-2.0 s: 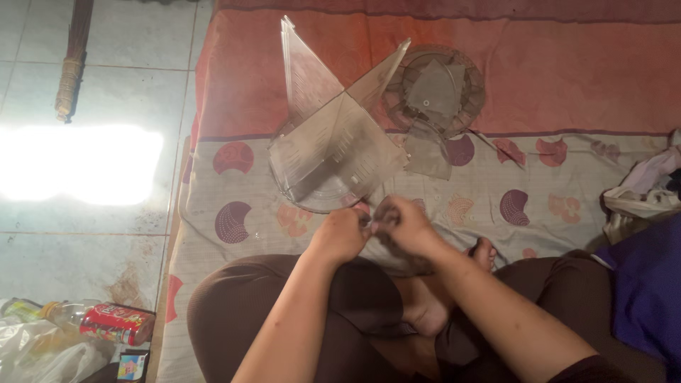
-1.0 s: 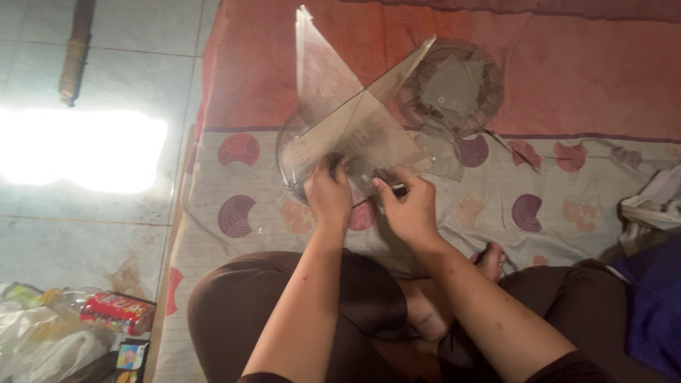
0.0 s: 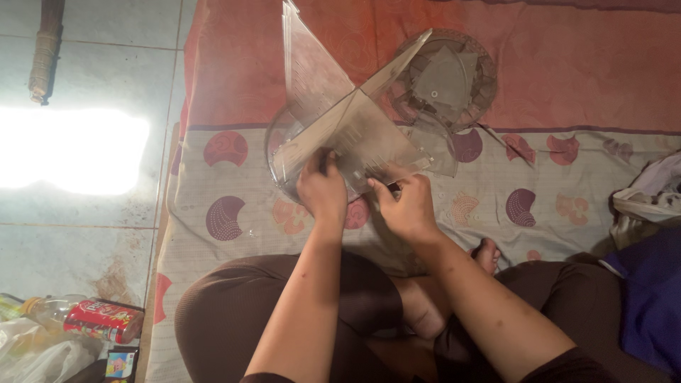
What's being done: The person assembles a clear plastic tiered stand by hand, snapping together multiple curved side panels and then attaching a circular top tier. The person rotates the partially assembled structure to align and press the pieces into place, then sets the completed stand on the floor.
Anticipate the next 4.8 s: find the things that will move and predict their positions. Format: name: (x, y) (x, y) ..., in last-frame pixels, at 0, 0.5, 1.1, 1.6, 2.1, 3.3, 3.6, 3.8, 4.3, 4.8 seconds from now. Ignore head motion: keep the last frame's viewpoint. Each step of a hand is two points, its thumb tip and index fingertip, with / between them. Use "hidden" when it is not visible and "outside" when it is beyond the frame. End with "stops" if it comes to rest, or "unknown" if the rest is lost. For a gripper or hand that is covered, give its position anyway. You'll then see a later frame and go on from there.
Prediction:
clear plastic stand with crossed panels and round base: (343, 128) (343, 131) (339, 131) (337, 130) (333, 131) (324, 132) (337, 130) (331, 128) (333, 130) (325, 113)
small clear plastic wedge shelf: (434, 152) (434, 152) (434, 152) (434, 152) (434, 152) (434, 152) (434, 152) (434, 152) (426, 157) (435, 170)
left hand: (330, 153)/(326, 150) (330, 152)/(325, 148) (342, 174)/(336, 168) (357, 177)/(337, 158) (356, 179)/(329, 152) (361, 190)/(327, 138) (286, 161)/(294, 135) (275, 143)/(250, 127) (358, 195)/(345, 148) (315, 190)/(310, 151)
right hand: (372, 180)/(374, 171) (372, 183)/(375, 173) (368, 183)/(375, 176) (369, 183)/(369, 173) (370, 184)/(368, 172) (433, 211)/(429, 178) (442, 200)/(440, 180) (430, 207)/(428, 190) (436, 169)/(447, 157) (433, 180)/(427, 181)

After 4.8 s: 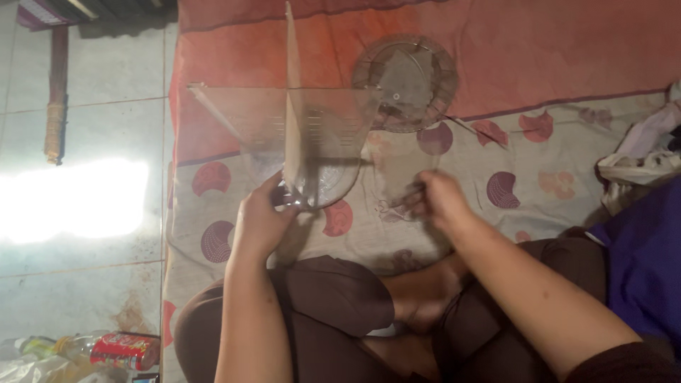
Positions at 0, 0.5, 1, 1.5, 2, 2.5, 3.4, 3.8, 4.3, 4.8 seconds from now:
small clear plastic wedge shelf: (402, 172) (347, 185) (343, 184) (345, 183) (346, 179) (346, 178) (346, 177) (344, 174) (341, 174) (340, 179)
left hand: (295, 207)/(286, 171) (300, 209)/(298, 200) (308, 211)/(304, 199) (309, 210)/(304, 200) (309, 211)/(304, 200) (310, 211)/(304, 202) (314, 210)/(305, 198) (313, 208)/(304, 198) (316, 212)/(302, 200) (298, 191)/(298, 185)
right hand: (421, 180)/(415, 182) (347, 200)/(346, 201) (344, 195)/(340, 195) (345, 194)/(343, 193) (345, 191)/(343, 190) (346, 191)/(344, 189) (343, 188)/(343, 187) (345, 185)/(344, 184) (339, 186)/(342, 177) (369, 175)/(361, 170)

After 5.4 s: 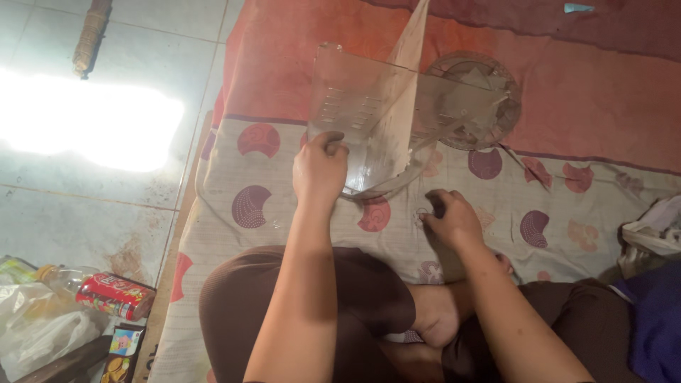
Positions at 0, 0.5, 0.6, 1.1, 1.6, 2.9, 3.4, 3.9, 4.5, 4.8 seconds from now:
clear plastic stand with crossed panels and round base: (385, 117) (386, 115) (392, 114) (391, 117) (391, 117) (400, 111) (393, 118) stops
small clear plastic wedge shelf: (398, 174) (398, 171) (400, 173) (404, 174) (404, 174) (410, 171) (414, 172) (418, 172) (415, 169) (413, 168)
left hand: (341, 147)/(340, 135) (338, 146)/(341, 138) (338, 144)/(341, 138) (362, 203)/(352, 201) (377, 210)/(380, 205) (367, 159)/(364, 155) (363, 159)/(359, 156) stops
right hand: (426, 217)/(432, 197) (440, 241)/(451, 228) (444, 240)/(450, 226) (436, 217)/(444, 205) (388, 211)/(387, 201) (424, 176)/(430, 173) (422, 178)/(415, 175) (423, 173)/(417, 169) (420, 168)/(415, 163) (420, 167)/(415, 165)

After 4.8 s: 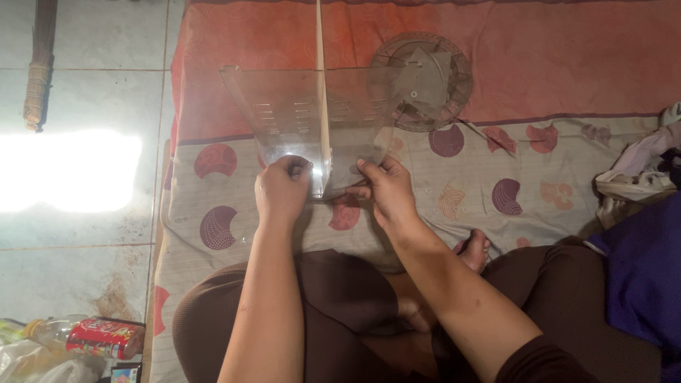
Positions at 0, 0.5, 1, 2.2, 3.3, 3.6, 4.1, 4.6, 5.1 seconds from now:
small clear plastic wedge shelf: (355, 163) (351, 162) (355, 159) (358, 160) (358, 168) (359, 159) (353, 156) (353, 151) (349, 149)
left hand: (308, 167)/(304, 165) (309, 166)/(305, 164) (307, 165)/(305, 162) (317, 174)/(316, 170) (277, 159)/(272, 158) stops
right hand: (363, 161)/(359, 159) (356, 161)/(353, 157) (352, 157)/(351, 151) (326, 187)/(339, 187) (379, 168)/(377, 166) (380, 162)/(375, 159) (375, 157)/(370, 155) (376, 152)/(371, 146) (369, 149)/(364, 146)

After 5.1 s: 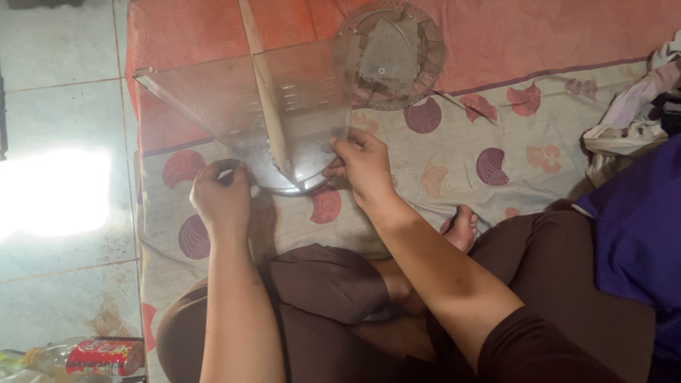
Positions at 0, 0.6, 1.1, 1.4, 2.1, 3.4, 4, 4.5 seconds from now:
clear plastic stand with crossed panels and round base: (273, 111) (271, 111) (270, 114) (261, 121) (238, 123) (246, 125) stops
left hand: (241, 167)/(237, 165) (275, 160)/(270, 148) (279, 167)/(275, 160) (283, 176)/(279, 173) (273, 182)/(269, 174) (109, 212)/(117, 195) (255, 237)/(258, 224) (264, 195)/(267, 183)
right hand: (334, 140)/(329, 136) (334, 140)/(330, 137) (334, 139)/(331, 138) (334, 139)/(331, 137) (338, 134)/(331, 135) (402, 168)/(406, 153) (345, 187)/(345, 179) (324, 196)/(323, 189)

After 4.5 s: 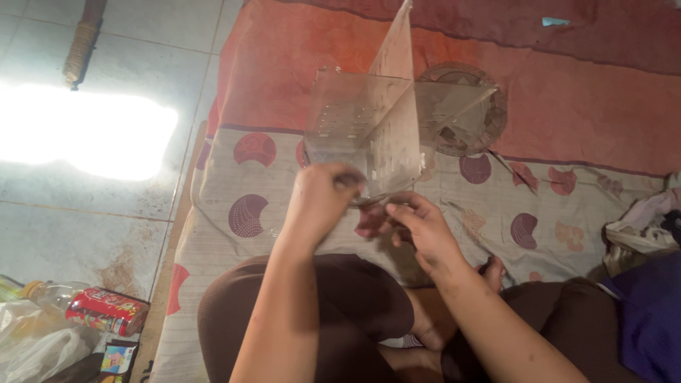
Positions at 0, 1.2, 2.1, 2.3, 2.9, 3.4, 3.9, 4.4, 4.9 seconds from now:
clear plastic stand with crossed panels and round base: (383, 122) (381, 117) (381, 121) (379, 119) (381, 115) (374, 106) (380, 110) (389, 117) (383, 105)
small clear plastic wedge shelf: (406, 162) (410, 157) (410, 161) (410, 159) (407, 158) (403, 149) (405, 152) (405, 153) (368, 144)
left hand: (355, 188)/(359, 179) (362, 143)/(363, 133) (362, 149)/(358, 140) (361, 149)/(355, 140) (362, 144)/(356, 134) (359, 143)/(354, 141) (401, 176)/(366, 133) (347, 161)/(347, 142) (332, 121)/(303, 107)
right hand: (392, 208)/(388, 202) (408, 183)/(401, 176) (407, 187)/(400, 178) (406, 184)/(399, 176) (399, 183)/(396, 178) (398, 174)/(395, 172) (445, 159)/(456, 144) (441, 179)/(439, 166) (424, 184)/(421, 170)

